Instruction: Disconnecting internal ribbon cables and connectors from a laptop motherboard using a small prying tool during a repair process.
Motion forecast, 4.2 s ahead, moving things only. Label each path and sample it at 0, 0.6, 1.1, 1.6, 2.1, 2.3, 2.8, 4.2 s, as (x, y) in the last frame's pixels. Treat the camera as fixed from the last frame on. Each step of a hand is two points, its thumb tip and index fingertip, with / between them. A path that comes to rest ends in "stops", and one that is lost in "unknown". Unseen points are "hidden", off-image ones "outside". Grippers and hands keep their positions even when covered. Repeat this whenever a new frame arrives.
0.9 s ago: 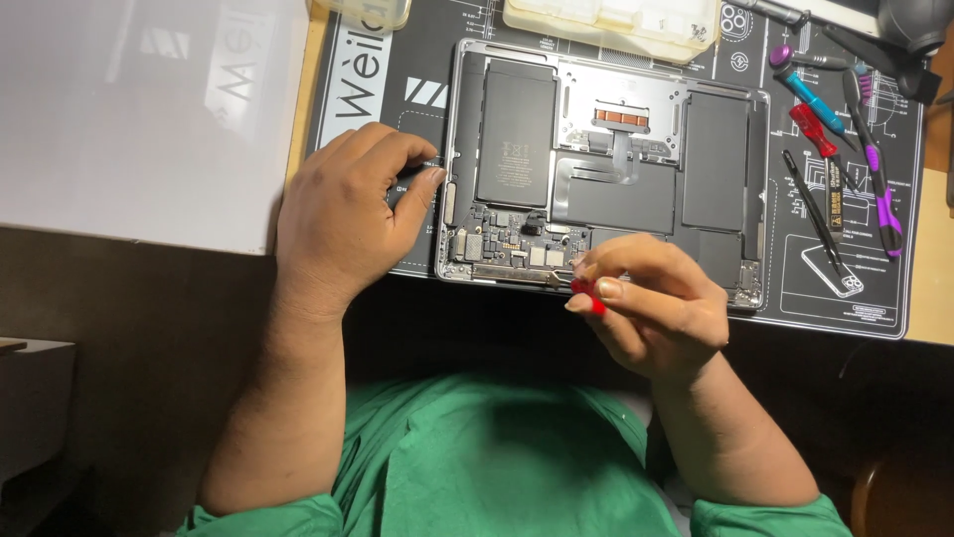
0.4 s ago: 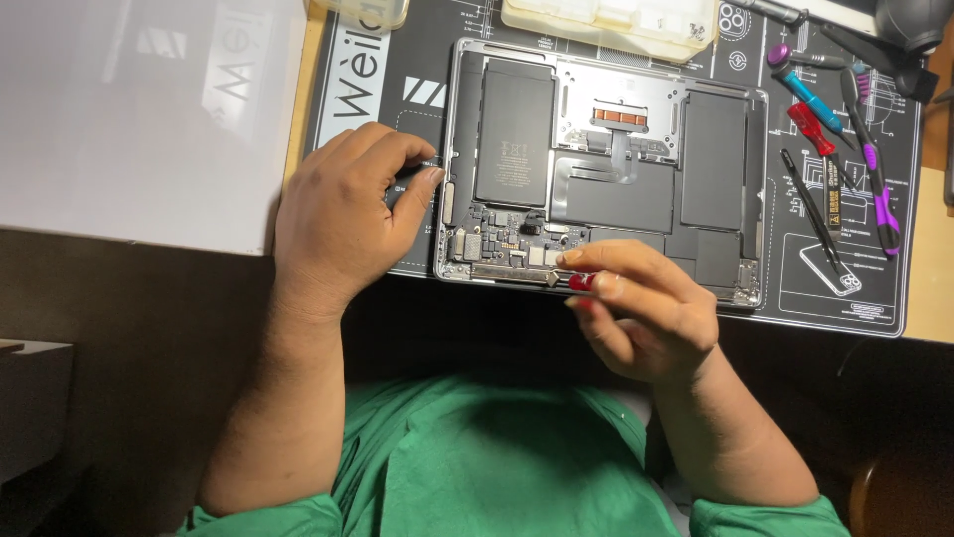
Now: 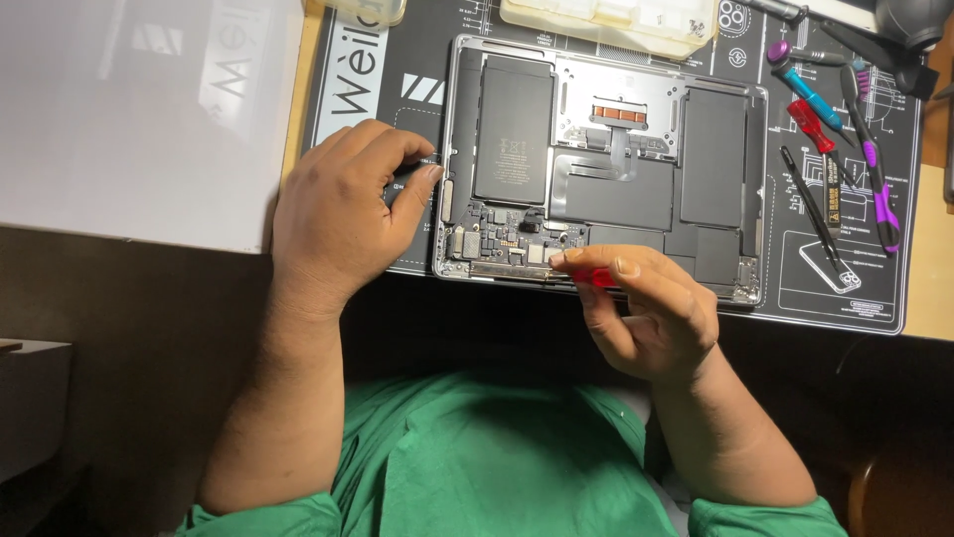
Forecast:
small red-handled screwdriver: (592, 276) (599, 270) (593, 278) (599, 283) (604, 288) (610, 282) (613, 282) (613, 272)
right hand: (588, 277)/(616, 270) (592, 276)/(628, 262) (589, 281)/(621, 278) (584, 299)/(603, 304) (578, 289)/(629, 278) (586, 284)/(637, 262) (586, 285)/(643, 259) (582, 277)/(643, 248)

